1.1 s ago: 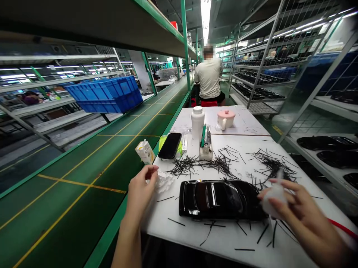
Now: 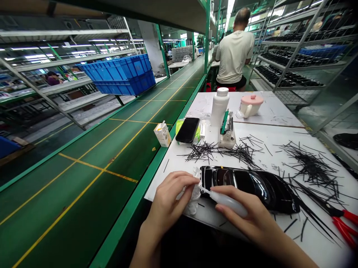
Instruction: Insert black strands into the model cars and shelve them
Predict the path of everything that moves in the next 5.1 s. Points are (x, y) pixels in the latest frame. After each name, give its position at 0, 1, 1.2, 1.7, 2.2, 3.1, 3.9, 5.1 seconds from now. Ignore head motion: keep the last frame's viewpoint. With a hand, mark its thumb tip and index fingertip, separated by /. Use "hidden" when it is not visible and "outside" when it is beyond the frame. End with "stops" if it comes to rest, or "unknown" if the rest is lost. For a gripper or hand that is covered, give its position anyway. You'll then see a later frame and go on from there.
white glue bottle: (228, 203) (250, 203) (250, 200) (241, 200) (238, 202) (259, 207) (279, 214) (295, 215)
crumpled white tissue: (193, 195) (166, 180) (174, 181) (202, 192) (207, 196) (179, 170) (177, 150) (177, 150)
left hand: (191, 186)/(200, 183) (160, 179)/(160, 189) (168, 177)/(168, 181) (193, 187)/(193, 193) (196, 198)/(201, 208) (168, 157)/(169, 160) (231, 198)/(231, 184) (293, 213)/(260, 209)
right hand: (218, 207)/(210, 194) (230, 204)/(224, 194) (234, 198)/(228, 192) (225, 198)/(221, 196) (226, 197)/(219, 200) (250, 211)/(243, 201) (269, 223)/(262, 209) (306, 225)/(282, 211)

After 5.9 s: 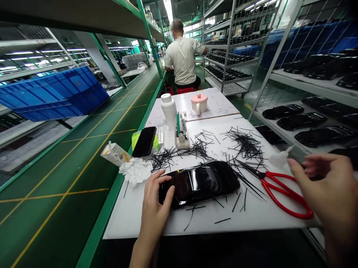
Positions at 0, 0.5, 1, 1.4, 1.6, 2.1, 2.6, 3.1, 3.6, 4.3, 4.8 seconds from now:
black tweezers: (249, 184) (249, 184) (249, 184) (249, 184) (249, 184) (249, 184) (244, 178) (272, 172) (222, 213) (216, 208) (228, 194)
left hand: (171, 186)/(171, 179) (168, 186)/(164, 175) (165, 189)/(166, 177) unknown
right hand: (277, 163)/(291, 160) (220, 200)/(222, 209) (195, 162)/(201, 165) (205, 154)/(207, 155) (239, 178)/(241, 177) (243, 174)/(245, 172) (237, 177)/(246, 181) (246, 180)/(248, 176) (205, 213)/(202, 212) (202, 210)/(196, 209) (207, 200)/(205, 200)

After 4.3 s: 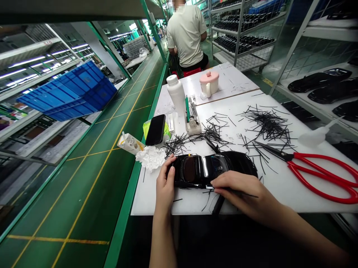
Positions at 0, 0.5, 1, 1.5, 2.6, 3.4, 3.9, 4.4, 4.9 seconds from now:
black tweezers: (235, 191) (248, 177) (248, 180) (258, 184) (272, 164) stops
thin black strand: hidden hidden hidden (207, 187) (189, 204) (191, 204) (190, 204) (189, 203) (169, 201)
thin black strand: hidden hidden hidden hidden hidden hidden (244, 141) (243, 141) (238, 158)
left hand: (173, 167)/(176, 159) (171, 171)/(170, 160) (199, 185)/(203, 182) (200, 187)/(205, 202) (193, 192)/(186, 210) (193, 193)/(187, 211) (191, 193)/(185, 210) (191, 192)/(185, 209) (207, 187)/(203, 190)
right hand: (219, 192)/(212, 192) (224, 182)/(222, 182) (229, 184)/(226, 183) (235, 188)/(236, 183) (266, 148)/(264, 147) (247, 138)/(244, 143) (249, 134)/(250, 138) (246, 134)/(246, 138) (240, 166)/(244, 173)

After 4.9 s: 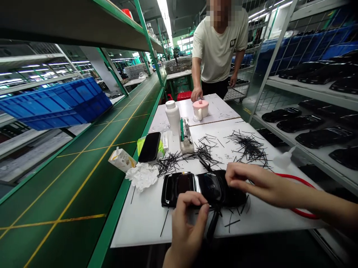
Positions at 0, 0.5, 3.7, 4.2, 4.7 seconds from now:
thin black strand: (229, 177) (223, 210) hidden (215, 203) (214, 204)
left hand: (202, 205)/(199, 208) (215, 210)/(207, 219) unknown
right hand: (231, 183)/(234, 191) (231, 207)/(234, 216) unknown

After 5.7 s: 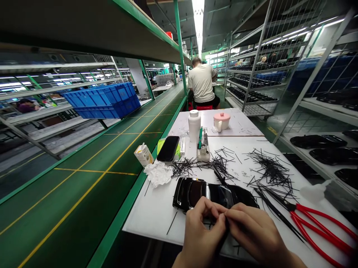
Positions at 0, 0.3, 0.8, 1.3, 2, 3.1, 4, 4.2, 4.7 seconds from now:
thin black strand: (225, 214) (227, 216) (226, 220) (226, 220) (223, 221) (212, 217) stops
left hand: (221, 216)/(214, 221) (225, 218)/(219, 223) (210, 217)/(211, 224) (207, 214)/(212, 222) (203, 211)/(209, 215) (202, 213)/(200, 204) (207, 209)/(198, 191) (207, 209)/(199, 191) (202, 210)/(198, 194)
right hand: (232, 220)/(223, 218) (235, 220)/(225, 220) (242, 223)/(241, 228) (244, 226)/(244, 233) (239, 223)/(239, 228) (226, 220)/(214, 218) (231, 220)/(222, 223) (232, 219)/(226, 225) (234, 219)/(222, 223)

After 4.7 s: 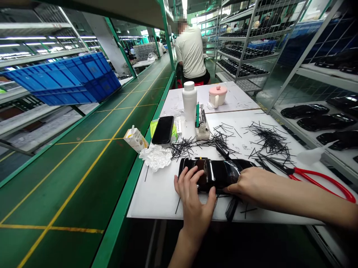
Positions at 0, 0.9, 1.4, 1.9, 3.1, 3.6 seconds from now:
thin black strand: (220, 191) (230, 192) (231, 192) (232, 189) hidden hidden
left hand: (207, 187)/(203, 173) (222, 193)/(230, 189) (224, 191)/(227, 197) (219, 187)/(220, 195) (212, 188)/(215, 195) (212, 182)/(208, 192)
right hand: (238, 189)/(227, 195) (241, 190)/(234, 199) (238, 187)/(231, 195) unknown

